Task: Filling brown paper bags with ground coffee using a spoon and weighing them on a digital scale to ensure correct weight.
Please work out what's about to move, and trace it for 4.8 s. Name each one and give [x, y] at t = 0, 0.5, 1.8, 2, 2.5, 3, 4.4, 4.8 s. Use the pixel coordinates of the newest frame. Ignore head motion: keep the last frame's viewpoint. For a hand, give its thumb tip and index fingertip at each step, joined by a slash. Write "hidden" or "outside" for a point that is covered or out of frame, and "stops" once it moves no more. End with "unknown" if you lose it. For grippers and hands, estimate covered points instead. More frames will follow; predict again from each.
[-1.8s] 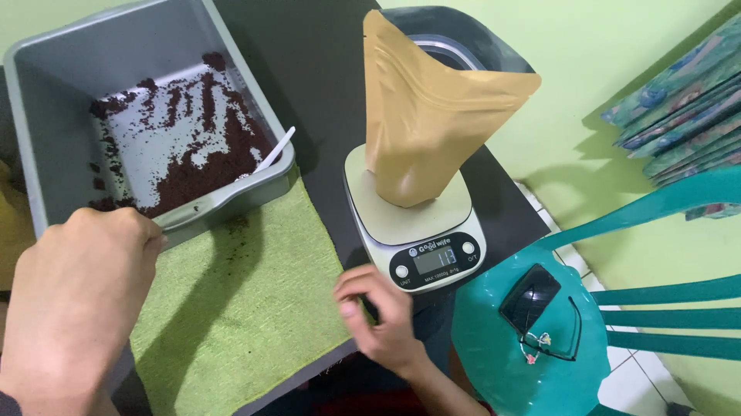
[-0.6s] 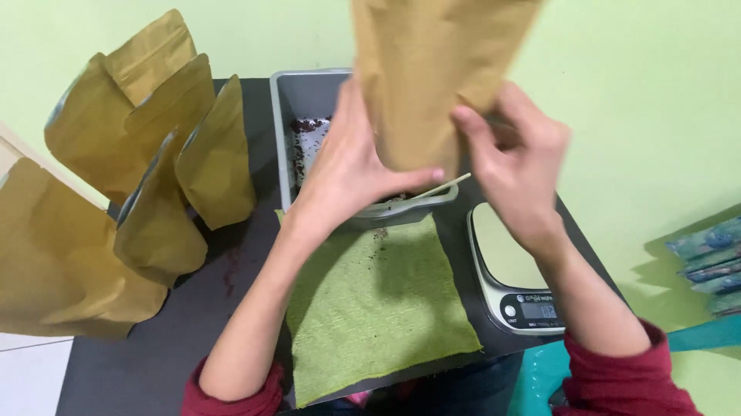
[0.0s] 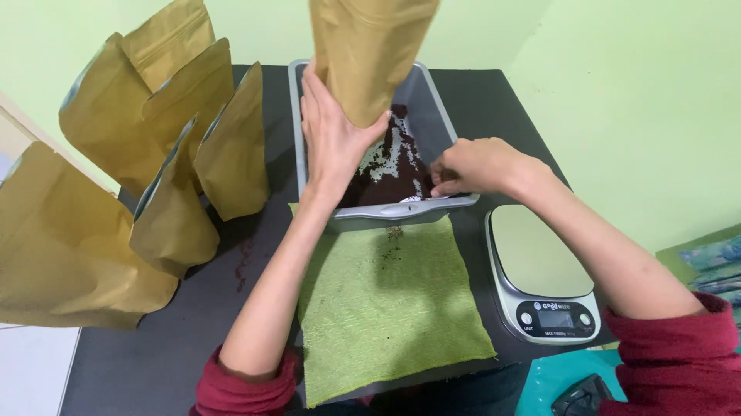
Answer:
brown paper pouch: [365, 49] [335, 51] [340, 48] [342, 53] [342, 52] [344, 52] [399, 62] [383, 59]
white plastic spoon: [421, 195] [376, 189] [361, 151] [375, 125] [358, 168] [369, 189] hidden hidden
left hand: [392, 112]/[318, 60] [369, 105]/[295, 68] [367, 110]/[296, 67] [366, 110]/[296, 67] [365, 109]/[297, 66] [366, 111]/[298, 68] [378, 146]/[348, 73] [373, 140]/[334, 67]
right hand: [435, 193]/[445, 186] [391, 181]/[396, 183] [380, 146]/[377, 149] [395, 126]/[386, 129] [374, 162]/[367, 167] [377, 185]/[379, 191] unknown

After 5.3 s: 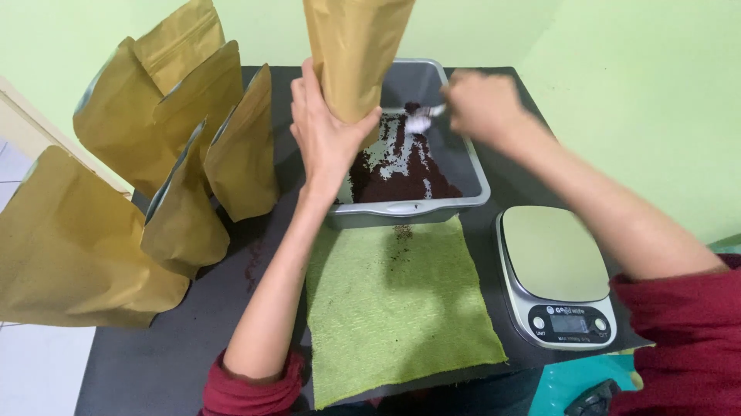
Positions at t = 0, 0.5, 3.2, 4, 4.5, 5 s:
brown paper pouch: [354, 52] [365, 60] [383, 61] [540, 111] [455, 231] [465, 224]
white plastic spoon: [427, 116] [438, 173] hidden hidden [499, 181] [499, 181]
left hand: [380, 112]/[313, 59] [379, 118]/[324, 65] [382, 133]/[338, 63] [504, 211]/[462, 119] [466, 300]/[428, 211] [460, 291]/[444, 239]
right hand: [456, 109]/[457, 102] [451, 150]/[465, 149] [549, 50]/[540, 48] [521, 189]/[525, 183] [474, 270]/[474, 262] [487, 271]/[485, 271]

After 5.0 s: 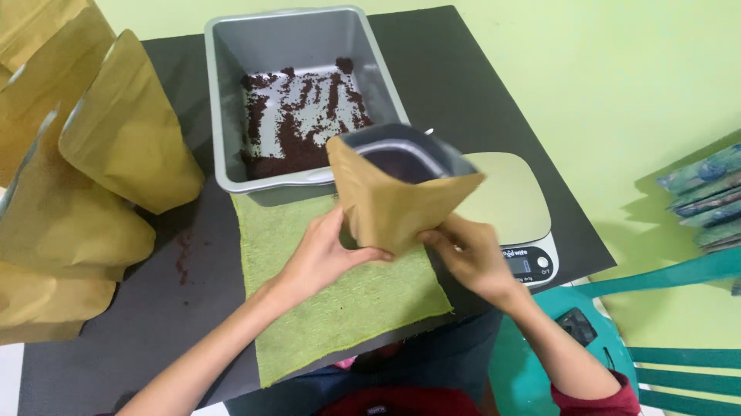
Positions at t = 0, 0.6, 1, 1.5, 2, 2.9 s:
brown paper pouch: [399, 191] [547, 135] [554, 133] stops
left hand: [398, 262]/[379, 209] [523, 204]/[492, 132] [473, 134]/[472, 117] [300, 79]/[293, 104] [296, 87]/[285, 114] [302, 82]/[301, 96]
right hand: [432, 235]/[430, 235] [549, 174]/[546, 172] [574, 234]/[552, 227] [407, 275]/[404, 273] [410, 273]/[404, 275] [437, 277]/[427, 269]

